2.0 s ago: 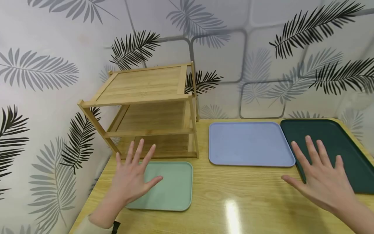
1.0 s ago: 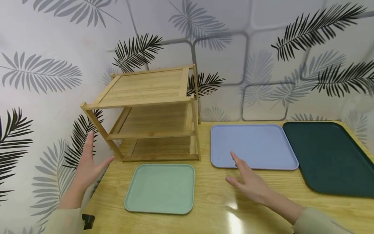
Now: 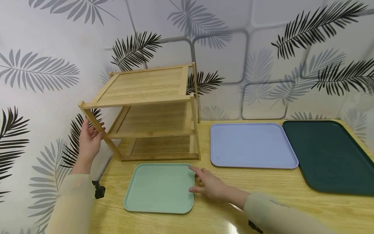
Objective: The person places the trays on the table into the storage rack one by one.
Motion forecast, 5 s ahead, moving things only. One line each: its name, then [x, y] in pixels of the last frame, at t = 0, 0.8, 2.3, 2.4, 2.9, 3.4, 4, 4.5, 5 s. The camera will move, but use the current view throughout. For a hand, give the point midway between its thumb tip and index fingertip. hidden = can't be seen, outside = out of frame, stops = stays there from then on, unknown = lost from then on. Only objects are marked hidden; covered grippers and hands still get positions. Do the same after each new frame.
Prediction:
light green tray: [161, 188] [161, 189] [195, 168] [196, 165] [193, 137] [176, 103] [169, 94] [163, 91] [162, 90]
right hand: [190, 172] [191, 176] [229, 154] [231, 150] [235, 121] [221, 91] [208, 83] [201, 82] [201, 93]

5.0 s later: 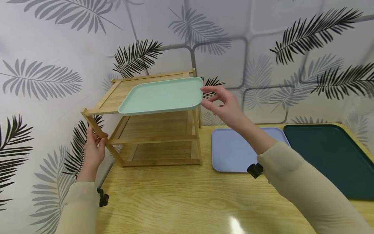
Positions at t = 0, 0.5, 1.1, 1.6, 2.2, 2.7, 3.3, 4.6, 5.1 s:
light green tray: [163, 96] [160, 95] [146, 92] [145, 89] stops
lavender blue tray: [248, 151] [248, 151] [248, 151] [248, 151] [248, 151] [248, 151] [255, 150] [255, 178] [255, 178]
right hand: [201, 98] [192, 105] [175, 103] [173, 98] [214, 115] [245, 153] [241, 168] [246, 193] [282, 159]

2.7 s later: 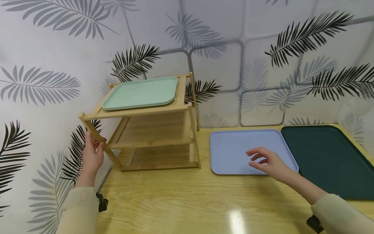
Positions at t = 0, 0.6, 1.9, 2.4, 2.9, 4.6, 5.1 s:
lavender blue tray: [251, 151] [252, 152] [253, 180] [254, 179] [253, 180] [251, 192] [225, 193]
right hand: [243, 155] [240, 170] [244, 195] [280, 160] [280, 165] [290, 174] [272, 177]

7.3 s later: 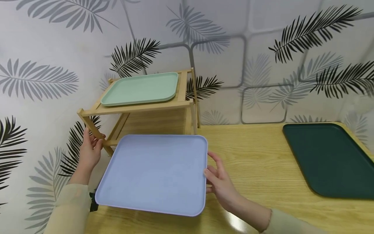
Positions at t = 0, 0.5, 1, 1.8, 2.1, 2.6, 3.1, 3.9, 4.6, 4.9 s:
lavender blue tray: [156, 173] [150, 170] [147, 161] [148, 145] [149, 145] [148, 146] [149, 139] [152, 127] [153, 123] [153, 124]
right hand: [204, 157] [197, 154] [195, 146] [195, 138] [192, 143] [188, 153] [188, 152] [186, 140] [184, 136] [185, 137]

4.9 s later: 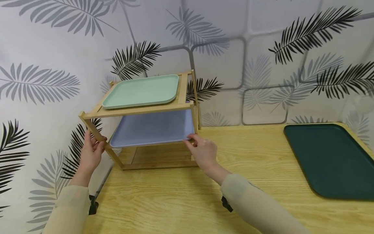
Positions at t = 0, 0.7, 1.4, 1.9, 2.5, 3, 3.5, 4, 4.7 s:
dark green tray: [333, 159] [333, 159] [333, 159] [336, 159] [321, 159] [289, 159] [277, 164] stops
right hand: [186, 138] [186, 139] [268, 146] [292, 152] [284, 163] [278, 178] [281, 171] [313, 163] [314, 155]

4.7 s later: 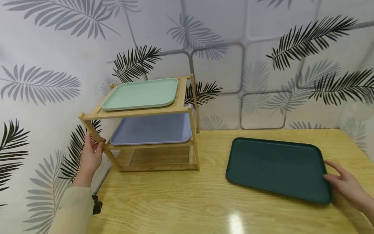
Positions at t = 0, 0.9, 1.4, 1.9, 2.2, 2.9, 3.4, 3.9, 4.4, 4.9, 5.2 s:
dark green tray: [277, 169] [259, 187] [225, 194] [192, 200] [173, 201] [152, 186] [156, 174] [158, 163] [158, 163] [159, 159] [159, 155]
right hand: [312, 160] [299, 174] unknown

